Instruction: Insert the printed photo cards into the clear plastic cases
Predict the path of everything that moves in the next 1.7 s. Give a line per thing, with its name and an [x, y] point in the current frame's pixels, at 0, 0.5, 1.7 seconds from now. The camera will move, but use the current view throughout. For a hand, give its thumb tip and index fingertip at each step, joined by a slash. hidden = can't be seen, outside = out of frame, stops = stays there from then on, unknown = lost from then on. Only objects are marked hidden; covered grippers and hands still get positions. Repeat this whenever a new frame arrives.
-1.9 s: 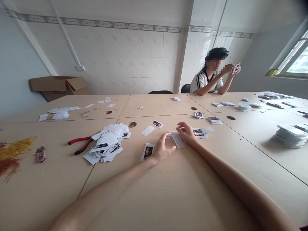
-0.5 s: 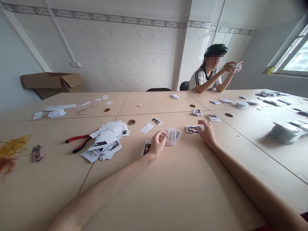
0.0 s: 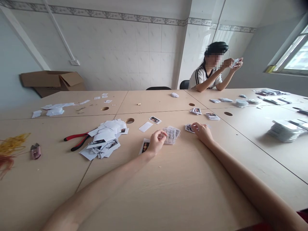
clear plastic case: [169, 136] [169, 137] [168, 143]
printed photo card: hidden [193, 128] [170, 134]
right hand: [193, 126]/[192, 127] [196, 126]/[194, 125] [175, 139]/[175, 130]

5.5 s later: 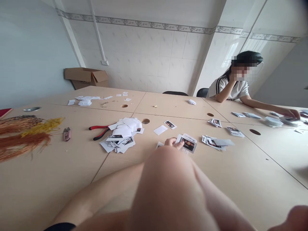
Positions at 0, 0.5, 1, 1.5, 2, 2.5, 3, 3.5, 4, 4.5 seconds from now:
clear plastic case: hidden [183, 149] [178, 151] [180, 149] [177, 139] [185, 129] [187, 130] [186, 129] [187, 128] [192, 135]

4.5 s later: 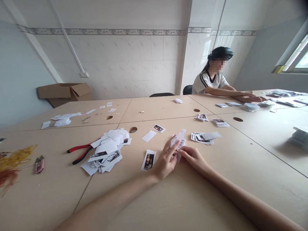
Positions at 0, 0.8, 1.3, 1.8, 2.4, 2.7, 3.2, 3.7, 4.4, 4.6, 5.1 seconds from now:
clear plastic case: [178, 139] [181, 138] [183, 142] [182, 141] [178, 137] [173, 134] [170, 135] stops
printed photo card: [176, 153] hidden hidden hidden [176, 151] [174, 149] [175, 150] [175, 147] [175, 146] [176, 147] [175, 141]
white backing paper: [179, 157] [180, 155] [181, 158] [180, 157] [181, 155] [181, 153] [186, 151] [186, 146] [187, 145] [188, 146] [181, 149]
left hand: [176, 154]/[182, 141] [176, 154]/[183, 142] [177, 155]/[185, 145] [177, 156]/[185, 145] [174, 153]/[181, 142] [173, 151]/[177, 138] [172, 149]/[174, 136] [171, 148]/[172, 136] stops
right hand: [180, 150]/[178, 156] [181, 151]/[182, 156] [181, 151]/[180, 156] [181, 151]/[180, 155] [183, 152]/[183, 156] [184, 150]/[184, 154] [188, 146]/[188, 151] [190, 142]/[188, 148] [191, 141]/[191, 146] [191, 141]/[191, 146] [180, 155]/[177, 153]

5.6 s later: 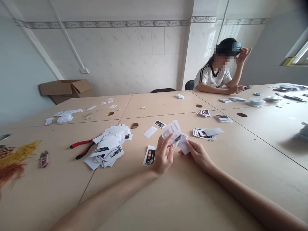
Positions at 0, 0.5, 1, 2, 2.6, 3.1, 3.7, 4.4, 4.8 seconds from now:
clear plastic case: [172, 132] [164, 130] [164, 129] [166, 130] [166, 130] [165, 132] [159, 131] [162, 133] [162, 133]
white backing paper: [184, 146] [186, 144] [185, 145] [184, 156] [185, 153] [186, 153] [188, 151] [190, 150] [109, 159]
left hand: [173, 147]/[174, 135] [169, 141]/[167, 129] [169, 140]/[166, 130] [169, 142]/[168, 130] [172, 145]/[170, 132] [170, 144]/[167, 133] [167, 141]/[162, 131] [166, 144]/[165, 134] unknown
right hand: [186, 142]/[182, 149] [190, 140]/[184, 141] [189, 141]/[185, 144] [185, 146]/[183, 154] [187, 144]/[183, 150] [188, 145]/[184, 150] [189, 145]/[185, 150] [191, 149]/[190, 151] [108, 157]/[111, 155]

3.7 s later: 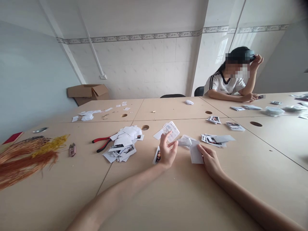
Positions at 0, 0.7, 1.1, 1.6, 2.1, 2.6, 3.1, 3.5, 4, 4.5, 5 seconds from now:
clear plastic case: [170, 132] [173, 133] [172, 133] [171, 133] [177, 131] [189, 137] [181, 137] [183, 140] [187, 145] stops
printed photo card: [183, 142] hidden hidden [174, 144] [180, 144] [189, 154] [198, 148] [196, 148] [197, 153] [199, 150] [200, 151]
white backing paper: [196, 153] [199, 152] [127, 151] [123, 140] hidden hidden hidden hidden hidden hidden hidden
right hand: [198, 146]/[194, 151] [200, 151]/[198, 153] [128, 148]/[129, 148] [131, 133]/[131, 129] [172, 193]/[163, 190] [190, 159]/[190, 154] [195, 149]/[194, 152] [192, 152]/[190, 151] [191, 156]/[192, 153] [195, 149]/[195, 148] [196, 149]/[193, 149]

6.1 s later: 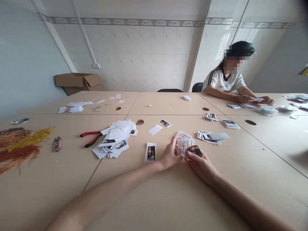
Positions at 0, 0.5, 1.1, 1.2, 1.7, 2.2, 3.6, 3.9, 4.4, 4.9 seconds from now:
clear plastic case: [183, 147] [187, 153] [187, 153] [187, 153] [190, 157] [192, 159] stops
left hand: [186, 156]/[184, 139] [191, 164]/[188, 143] [192, 164]/[189, 143] [193, 164]/[190, 143] [193, 168]/[194, 147] [193, 168]/[196, 148] [192, 156]/[197, 150] stops
right hand: [188, 153]/[187, 152] [192, 149]/[192, 145] [191, 150]/[191, 149] [189, 151]/[191, 151] stops

